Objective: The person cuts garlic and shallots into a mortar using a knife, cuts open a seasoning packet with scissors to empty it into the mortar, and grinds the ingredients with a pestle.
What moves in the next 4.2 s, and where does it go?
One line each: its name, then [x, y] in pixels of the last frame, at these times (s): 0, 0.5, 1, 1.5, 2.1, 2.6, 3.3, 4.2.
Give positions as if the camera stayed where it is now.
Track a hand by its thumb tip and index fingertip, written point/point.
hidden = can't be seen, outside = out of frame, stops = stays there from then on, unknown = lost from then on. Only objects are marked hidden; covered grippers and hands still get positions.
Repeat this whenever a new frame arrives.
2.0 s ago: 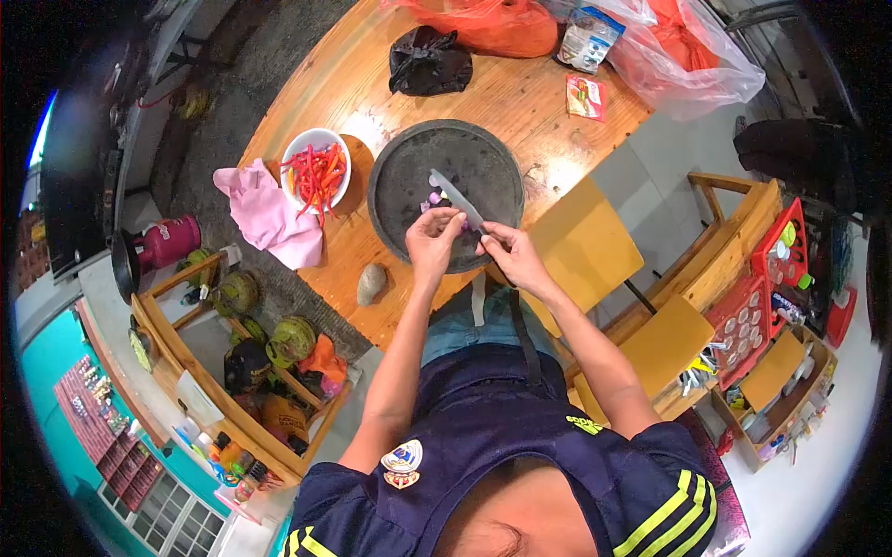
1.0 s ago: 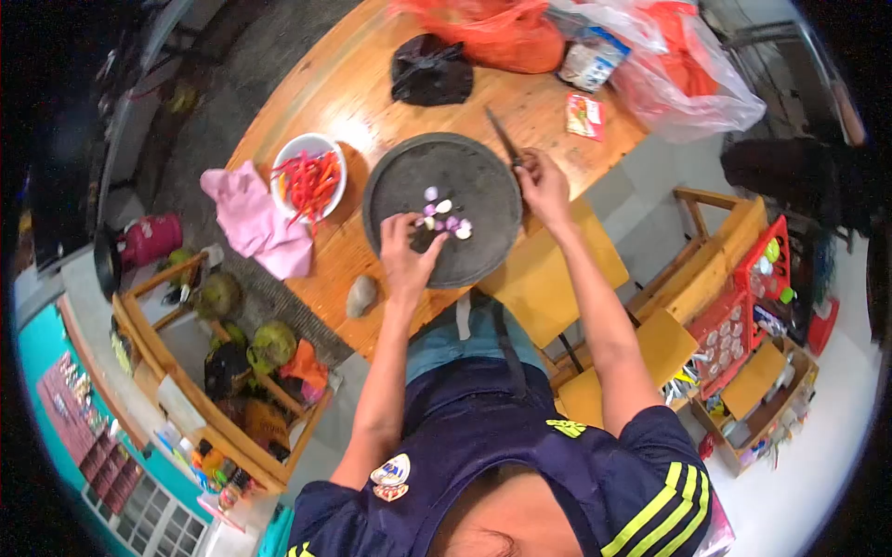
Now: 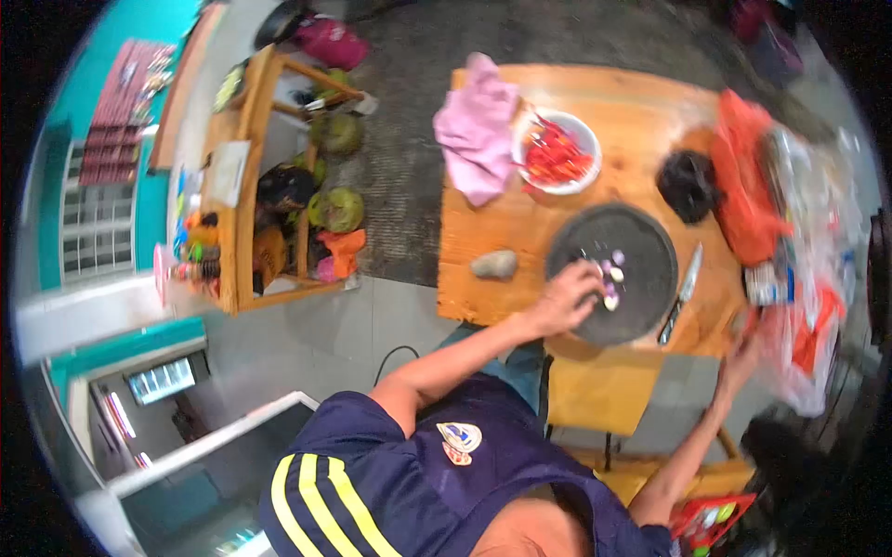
red seasoning packet: [743, 331] [409, 302] [266, 296] [271, 167] [213, 155] [200, 175] [212, 193] [253, 73]
black scissors: hidden hidden hidden hidden [192, 168] [192, 168] [202, 161] [261, 58]
left hand: [593, 305]/[601, 296] [423, 314]/[439, 291] [274, 303]/[287, 289] [342, 317]/[352, 323] [233, 187]/[256, 177] [203, 176]/[209, 167] [213, 200]/[214, 197] [256, 67]/[258, 68]
right hand: [741, 337]/[746, 333] [441, 309]/[456, 314] [265, 285]/[276, 283] [283, 190]/[289, 189] [215, 146]/[220, 149] [192, 173]/[204, 167] [209, 161]/[212, 154] [257, 75]/[280, 61]

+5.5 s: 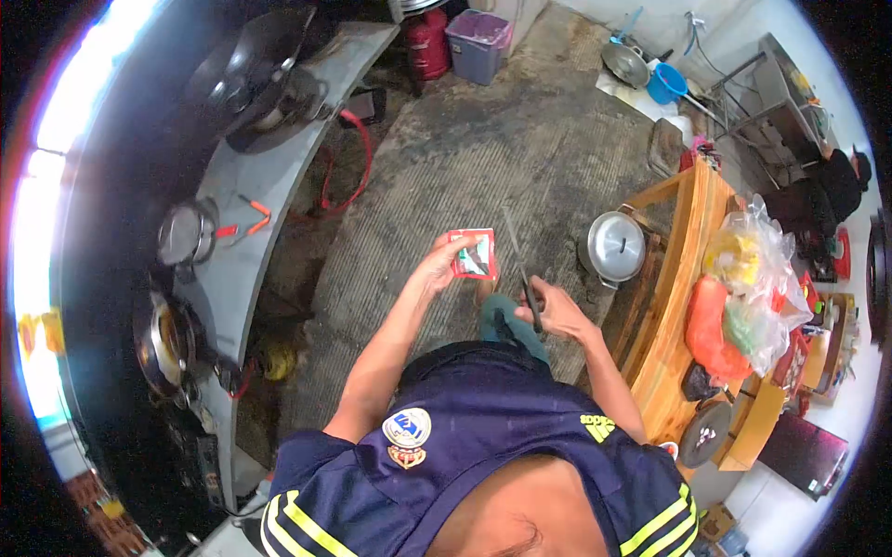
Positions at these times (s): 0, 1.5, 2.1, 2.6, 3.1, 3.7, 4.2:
red seasoning packet: [472, 255] outside outside outside outside [473, 101] [479, 313]
black scissors: [527, 283] outside outside outside outside [448, 49] hidden
left hand: [477, 238]/[483, 238] outside outside outside outside [454, 117]/[460, 105] [483, 343]/[477, 337]
right hand: [513, 316]/[528, 297] outside outside outside [517, 1]/[530, 7] [445, 52]/[449, 53] [427, 148]/[426, 138]

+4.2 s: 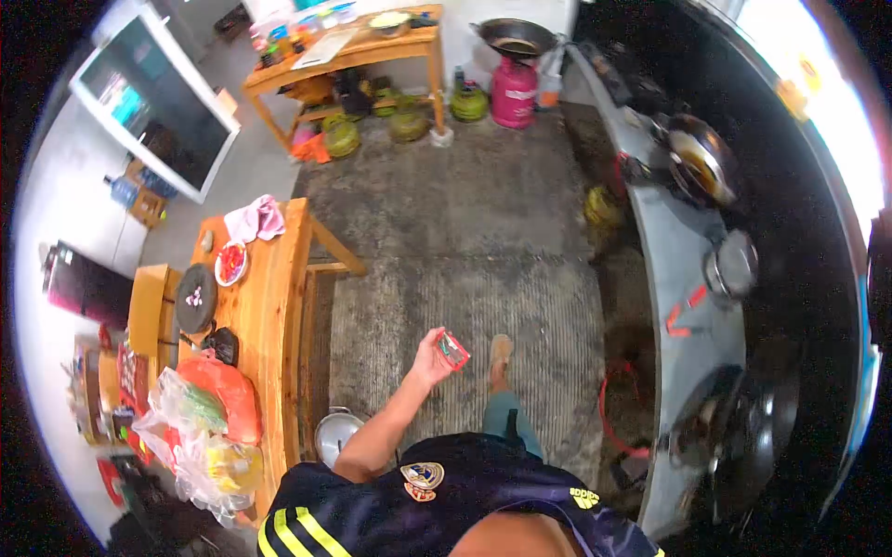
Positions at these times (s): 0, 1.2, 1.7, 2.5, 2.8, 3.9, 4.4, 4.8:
red seasoning packet: [452, 350] [292, 106] [278, 107] [247, 91] [212, 99] [138, 242] [171, 291] [179, 298]
black scissors: hidden [369, 42] [342, 24] [324, 19] hidden hidden hidden hidden
left hand: [438, 325]/[444, 328] [283, 120]/[286, 117] [268, 116]/[270, 114] [239, 99]/[242, 98] [208, 114]/[209, 112] [178, 211]/[186, 215] [179, 233]/[185, 236] [175, 283]/[171, 293]
right hand: [557, 462]/[562, 470] [381, 50]/[385, 52] [351, 29]/[358, 28] [310, 34]/[311, 34] [226, 99]/[220, 105] [142, 242]/[146, 246] [172, 290]/[173, 294] [181, 299]/[181, 304]

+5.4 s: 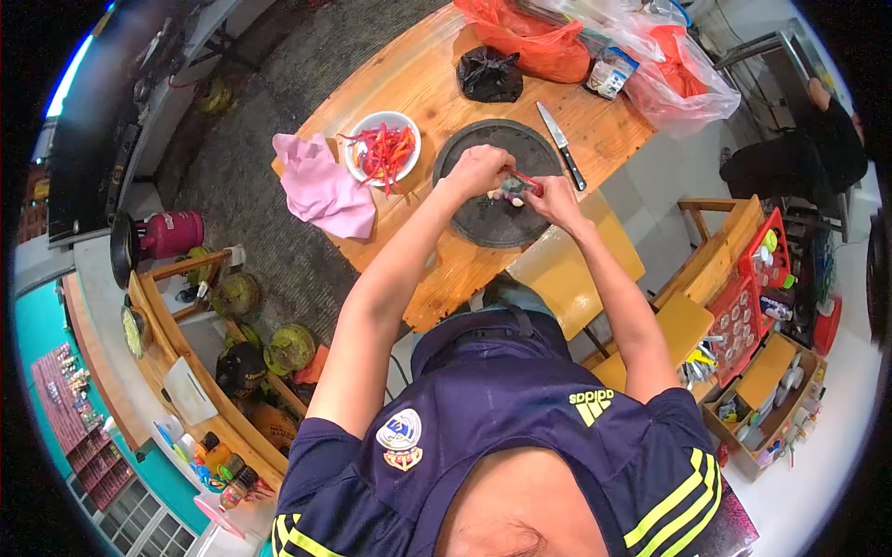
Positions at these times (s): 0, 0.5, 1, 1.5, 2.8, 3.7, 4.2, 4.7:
red seasoning packet: [521, 187] [522, 181] [525, 179] [518, 191] [581, 89] stops
flat dark stone mortar: [499, 182] [499, 182] [499, 182] [499, 182] [499, 182] [498, 183] [472, 212] [428, 245]
grey stone pestle: [423, 259] [423, 259] [423, 259] [423, 259] [413, 255] [548, 144] [538, 186] [458, 218]
left hand: [503, 175]/[510, 168] [450, 186]/[456, 169] [425, 237]/[425, 226] [507, 209]/[501, 208] [424, 269]/[404, 240] [465, 225]/[438, 202] [430, 251]/[408, 229] [412, 289]/[357, 266]
right hand: [525, 195]/[531, 192] [527, 192]/[534, 193] [529, 191]/[538, 194] [519, 202]/[509, 191] [450, 240]/[444, 242] [549, 132]/[544, 140] [538, 177]/[536, 182] [437, 230]/[463, 207]

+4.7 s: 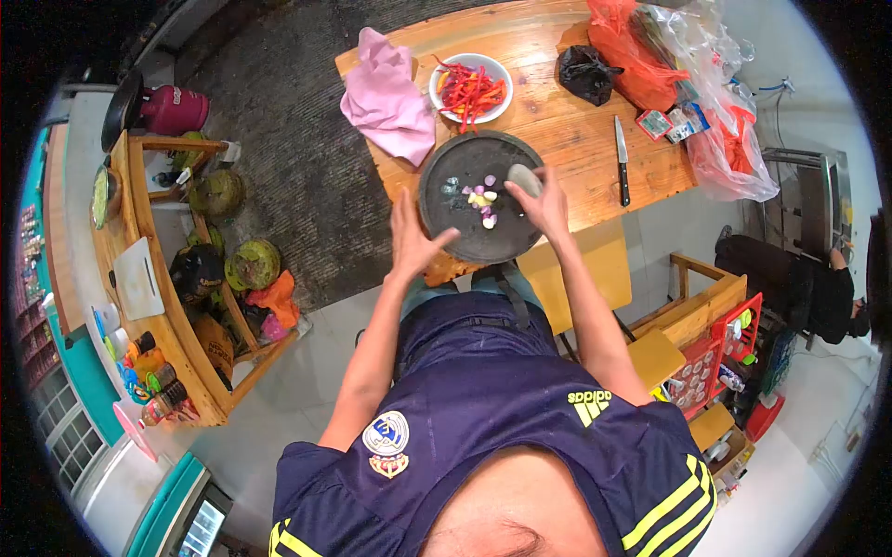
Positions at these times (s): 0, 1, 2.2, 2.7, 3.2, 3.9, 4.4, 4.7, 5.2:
grey stone pestle: [524, 182] [469, 203] [480, 188] [473, 202] [478, 191] [477, 201] [481, 186] stops
left hand: [453, 233]/[402, 189] [464, 256]/[415, 185] stops
right hand: [509, 184]/[536, 174] [462, 208]/[475, 188] [473, 181]/[488, 166] [461, 205]/[480, 186] [468, 191]/[491, 179] [463, 208]/[492, 187] [475, 181]/[495, 180] [466, 193]/[480, 175] [467, 187]/[488, 177]

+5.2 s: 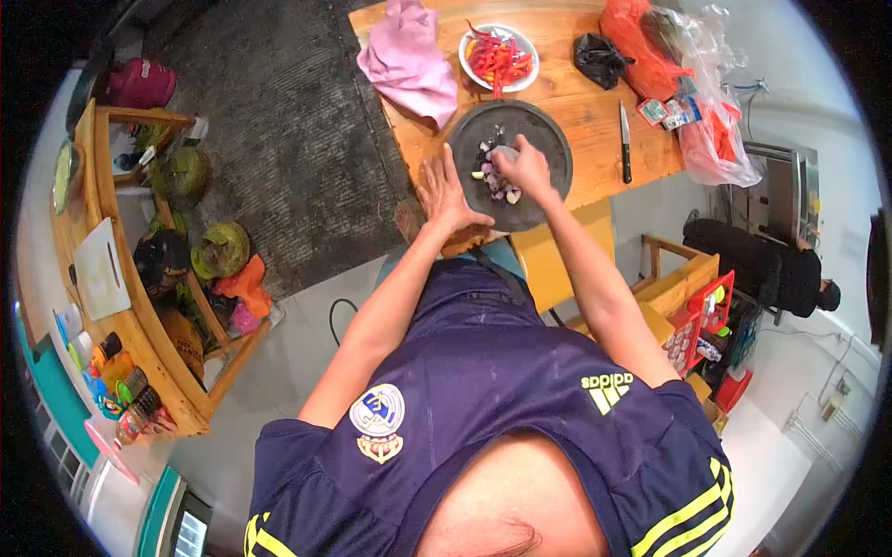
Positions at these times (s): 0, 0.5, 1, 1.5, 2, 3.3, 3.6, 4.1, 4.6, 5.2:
grey stone pestle: [505, 157] [491, 171] [506, 158] [486, 161] [510, 147] [493, 159] [508, 154] [504, 157] [523, 148] [504, 163]
right hand: [495, 154]/[514, 145] [484, 174]/[503, 158] [496, 154]/[513, 143] [479, 169]/[488, 149] [506, 137]/[518, 133] [488, 164]/[498, 144] [500, 158]/[510, 142] [507, 148]/[507, 153] [517, 143]/[524, 145] [494, 161]/[511, 158]

